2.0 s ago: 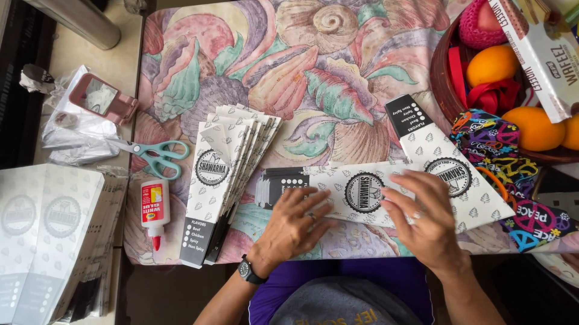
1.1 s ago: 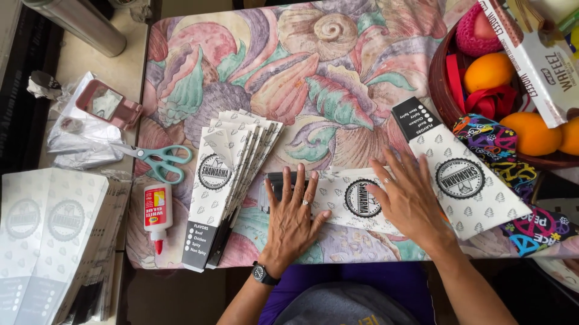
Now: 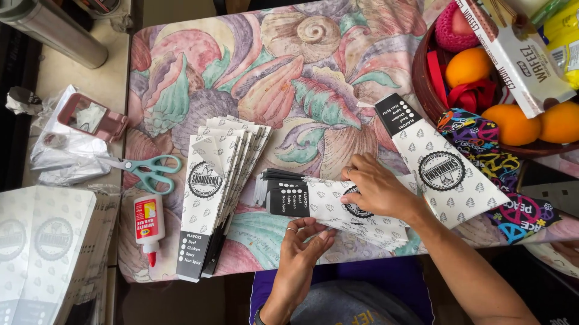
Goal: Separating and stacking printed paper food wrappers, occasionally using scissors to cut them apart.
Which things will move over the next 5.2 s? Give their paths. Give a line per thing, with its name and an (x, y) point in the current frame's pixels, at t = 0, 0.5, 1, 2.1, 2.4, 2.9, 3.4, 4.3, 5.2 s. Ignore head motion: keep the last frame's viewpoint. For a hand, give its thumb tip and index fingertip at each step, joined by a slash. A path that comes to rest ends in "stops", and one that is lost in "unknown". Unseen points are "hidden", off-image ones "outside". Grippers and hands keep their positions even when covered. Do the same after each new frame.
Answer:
stack of printed shawarma wrappers: (333, 204) (358, 160) (328, 163) (319, 148) (331, 149) (319, 170) (269, 198) (290, 205) (292, 210)
left hand: (324, 232)/(315, 221) (329, 183)/(298, 142) (310, 176)/(296, 144) (313, 155)/(321, 130) (322, 155)/(319, 124) (313, 187)/(307, 163) (273, 212)/(257, 201) (296, 215)/(288, 200) (295, 219)/(288, 205)
right hand: (343, 205)/(350, 185) (329, 190)/(345, 156) (310, 185)/(314, 160) (351, 140)/(345, 117) (353, 147)/(348, 124) (352, 179)/(351, 156) (340, 178)/(352, 143) (325, 196)/(326, 192) (333, 198)/(346, 194)

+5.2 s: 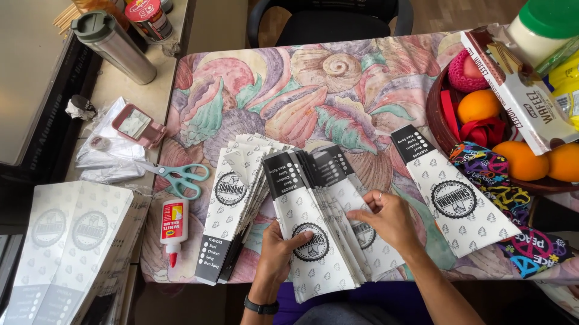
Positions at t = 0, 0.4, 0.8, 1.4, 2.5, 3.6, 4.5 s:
left hand: (312, 233)/(306, 219) (316, 234)/(310, 220) (310, 234)/(304, 221) (312, 236)/(306, 223) (313, 235)/(308, 223) (324, 237)/(319, 221) (321, 237)/(316, 222)
right hand: (349, 216)/(361, 214) (347, 222)/(348, 211) (357, 213)/(378, 183) (357, 212)/(378, 186) (364, 213)/(373, 210) (348, 231)/(353, 228) (349, 229)/(364, 227)

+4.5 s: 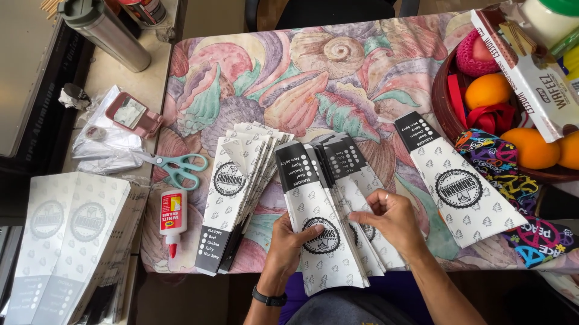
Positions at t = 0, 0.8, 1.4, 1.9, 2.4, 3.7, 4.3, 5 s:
right hand: (352, 218)/(367, 216) (358, 214)/(362, 212) (367, 207)/(372, 205) (364, 205)/(368, 204) (361, 215)/(360, 211) (367, 212)/(369, 207) (355, 221)/(358, 218) (350, 223)/(359, 226)

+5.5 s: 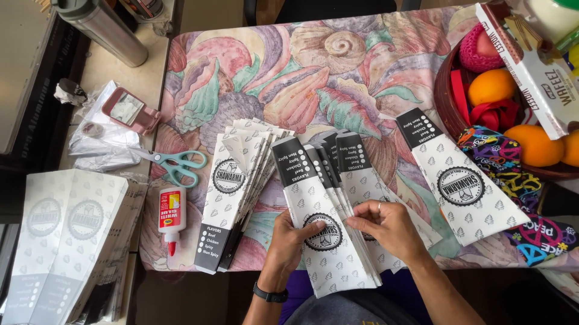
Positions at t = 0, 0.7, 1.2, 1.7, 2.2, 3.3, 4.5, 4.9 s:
right hand: (349, 224)/(350, 218) (365, 209)/(365, 198) (368, 205)/(381, 194) (351, 224)/(370, 223) (368, 204)/(386, 203) (378, 200)/(380, 199) (358, 221)/(357, 206) (373, 202)/(385, 202)

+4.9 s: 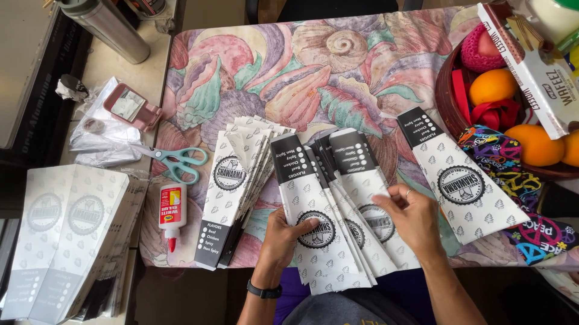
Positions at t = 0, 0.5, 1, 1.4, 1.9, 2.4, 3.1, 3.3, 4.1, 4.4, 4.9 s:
left hand: (318, 221)/(315, 206) (323, 221)/(321, 209) (321, 223)/(319, 209) (320, 223)/(318, 212) (320, 223)/(317, 211) (320, 225)/(319, 210) (333, 221)/(324, 211) (331, 221)/(322, 212) (328, 222)/(320, 211) (321, 226)/(319, 210) (322, 221)/(314, 212)
right hand: (374, 200)/(386, 200) (360, 221)/(363, 216) (367, 213)/(366, 203) (370, 220)/(370, 213) (369, 215)/(374, 204) (362, 220)/(360, 209) (351, 233)/(346, 229) (349, 229)/(350, 224) (355, 226)/(352, 225) (359, 228)/(372, 227) (360, 216)/(362, 211)

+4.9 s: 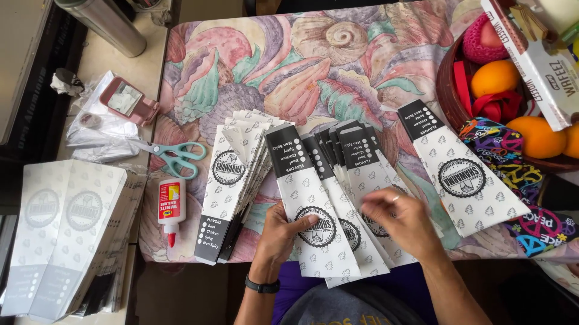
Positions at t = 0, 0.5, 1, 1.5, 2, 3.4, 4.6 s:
stack of printed shawarma wrappers: (312, 208) (303, 206) (313, 206) (305, 206) (315, 206) (362, 200) (339, 204)
left hand: (323, 215)/(314, 206) (313, 212)/(306, 205) (326, 217)/(319, 208) (317, 215)/(309, 207) (323, 219)/(321, 203) (375, 235)/(347, 208) (317, 252)/(326, 173)
right hand: (360, 209)/(363, 204) (376, 200)/(386, 202) (350, 224)/(352, 222) (379, 198)/(385, 202) (355, 226)/(357, 217) (361, 198)/(382, 167) (367, 258)/(332, 175)

